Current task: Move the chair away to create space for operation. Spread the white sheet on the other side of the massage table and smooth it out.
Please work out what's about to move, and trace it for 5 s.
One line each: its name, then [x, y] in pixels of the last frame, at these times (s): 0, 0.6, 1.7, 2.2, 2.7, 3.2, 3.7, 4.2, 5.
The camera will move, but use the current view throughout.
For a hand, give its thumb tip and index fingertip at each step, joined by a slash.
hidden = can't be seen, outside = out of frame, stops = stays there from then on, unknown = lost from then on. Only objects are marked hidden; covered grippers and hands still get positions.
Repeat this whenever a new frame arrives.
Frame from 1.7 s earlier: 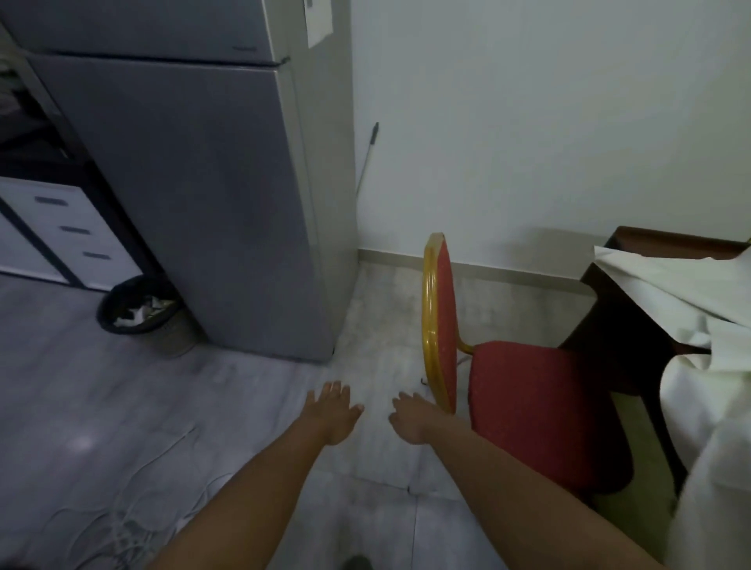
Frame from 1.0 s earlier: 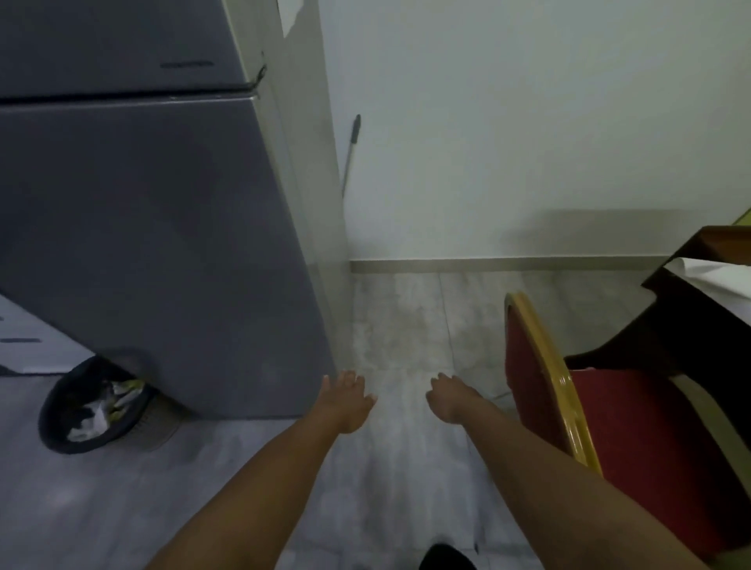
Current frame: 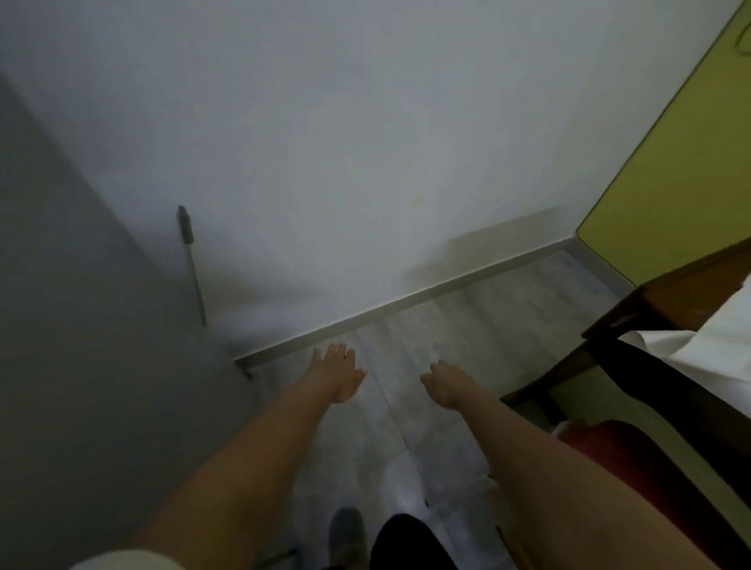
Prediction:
white sheet: [710, 353] [710, 353] [710, 353] outside outside outside outside outside outside
left hand: [364, 366]/[350, 345] [492, 297]/[487, 280] [701, 280]/[690, 291] outside outside outside outside outside outside
right hand: [428, 375]/[433, 370] [534, 337]/[538, 345] outside outside outside outside [713, 310]/[734, 307] outside outside

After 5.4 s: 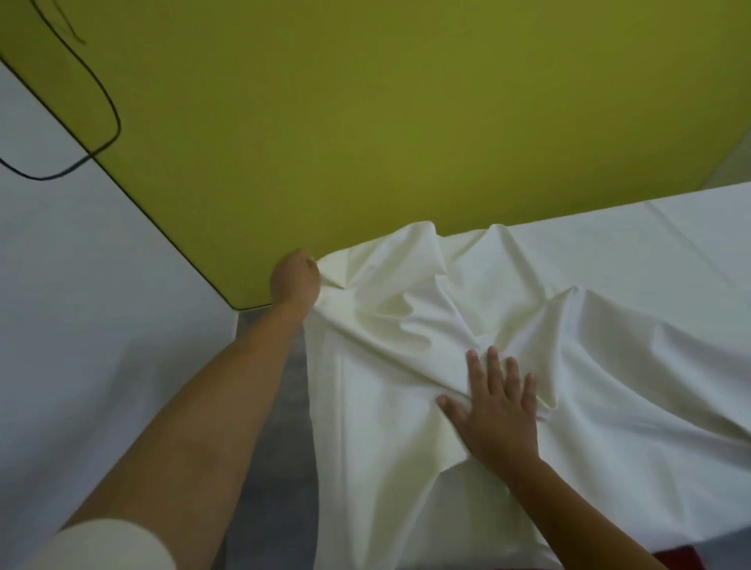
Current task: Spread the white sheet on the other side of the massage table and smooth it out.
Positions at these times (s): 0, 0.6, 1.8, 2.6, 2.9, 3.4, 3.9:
white sheet: [563, 329] [538, 320] [535, 324] [568, 322] [577, 342] [559, 401] [550, 439]
left hand: [306, 259]/[307, 259] [313, 264]/[307, 271] [316, 288]/[320, 278] [373, 280]/[346, 261] [387, 305]/[376, 279] [382, 381]/[382, 349] [371, 375]/[372, 349]
right hand: [443, 394]/[476, 349] [448, 370]/[471, 333] [467, 355]/[485, 322] [470, 389]/[488, 352] [457, 414]/[485, 367] [377, 537]/[394, 496] outside/[388, 561]

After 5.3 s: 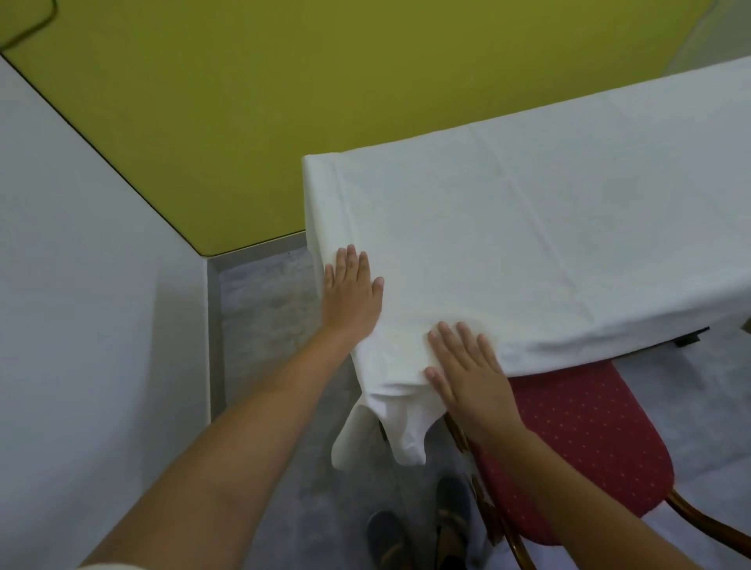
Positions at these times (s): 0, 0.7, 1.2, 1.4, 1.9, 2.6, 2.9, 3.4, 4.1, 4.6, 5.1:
white sheet: [575, 217] [587, 226] [586, 224] [563, 216] [484, 180] [476, 175] [475, 175] [473, 181] [476, 183] [438, 178] [426, 181]
left hand: [376, 277]/[359, 252] [365, 291]/[356, 264] [349, 269]/[346, 247] [344, 249]/[344, 227] [293, 177]/[304, 156] [288, 159]/[290, 167] [292, 164]/[299, 157] [291, 161]/[300, 161] [299, 169]/[293, 181] [296, 181]/[286, 183] [287, 200]/[292, 197]
right hand: [430, 366]/[434, 333] [407, 412]/[414, 367] [375, 345]/[390, 317] [346, 357]/[372, 313] [336, 312]/[371, 296] [420, 284]/[452, 273] [400, 291]/[439, 279] [342, 328]/[393, 319] [352, 343]/[400, 340] [339, 236]/[369, 229] [328, 233]/[360, 234]

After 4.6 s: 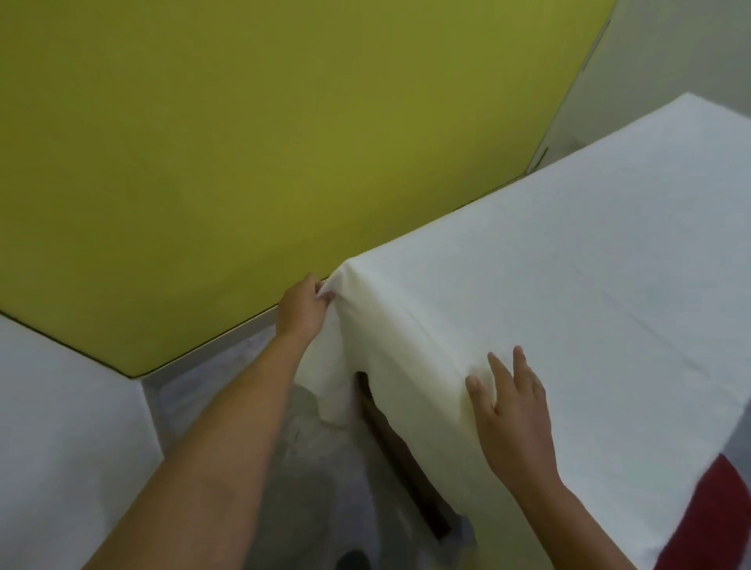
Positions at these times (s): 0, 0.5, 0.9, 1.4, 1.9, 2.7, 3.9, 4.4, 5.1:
white sheet: [575, 282] [543, 282] [532, 283] [530, 283] [522, 286] [512, 294] [541, 284] [593, 323] [695, 367]
left hand: [331, 291]/[319, 296] [311, 312]/[313, 305] [318, 304]/[305, 311] [307, 311]/[301, 319] [304, 345]/[295, 356] [314, 374]/[308, 384] [322, 321]/[318, 320] [381, 452]/[379, 439] outside
right hand: [476, 378]/[490, 352] [454, 374]/[466, 355] [452, 374]/[466, 357] [452, 375]/[464, 357] [450, 376]/[461, 357] [450, 379]/[462, 361] [452, 381]/[460, 367] [484, 416]/[472, 401] outside/[653, 527]

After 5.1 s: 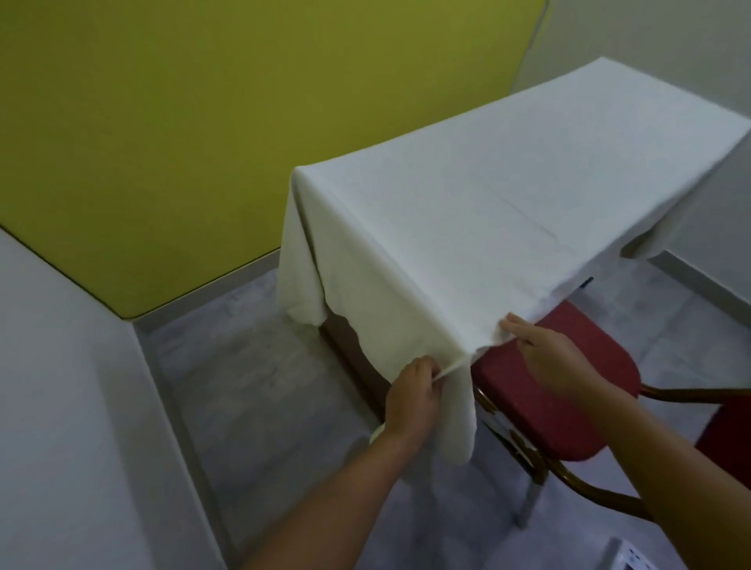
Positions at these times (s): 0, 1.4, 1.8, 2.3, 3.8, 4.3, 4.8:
white sheet: [516, 194] [514, 210] [525, 206] [528, 211] [489, 237] [503, 231] [498, 227]
left hand: [441, 377]/[437, 379] [450, 368]/[442, 365] [470, 353]/[460, 352] [469, 353]/[463, 358] [394, 487]/[394, 487] [434, 405]/[430, 404] [424, 425]/[423, 428]
right hand: [526, 341]/[502, 319] [491, 318]/[479, 309] [494, 325]/[469, 321] [462, 335]/[452, 323] [464, 346]/[450, 322] [474, 322]/[461, 308] [483, 309]/[472, 307]

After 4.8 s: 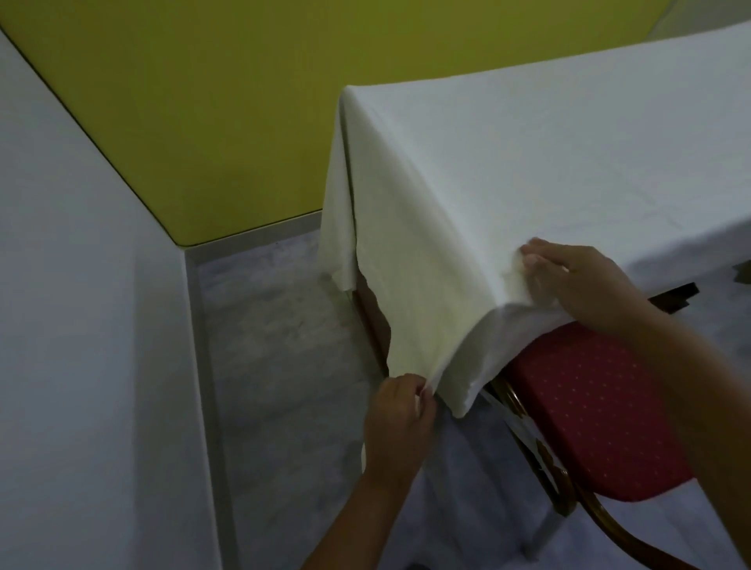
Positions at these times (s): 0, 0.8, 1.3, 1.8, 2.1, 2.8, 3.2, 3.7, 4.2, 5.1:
white sheet: [575, 159] [599, 151] [649, 128] outside outside outside [709, 78] [697, 93] [674, 99] [666, 106]
left hand: [426, 392]/[424, 395] [402, 424]/[397, 424] [364, 394]/[360, 378] [464, 308]/[454, 293] [518, 278]/[501, 248] [515, 203]/[488, 177] [505, 183]/[465, 163] [598, 155]/[584, 133] [516, 85]/[483, 75] [546, 66]/[516, 56]
right hand: [530, 258]/[516, 257] [532, 274]/[524, 252] [569, 283]/[551, 279] [623, 358]/[602, 333] [632, 328]/[611, 299] [594, 208]/[588, 184] [737, 194]/[748, 187] [685, 147]/[683, 136] outside outside

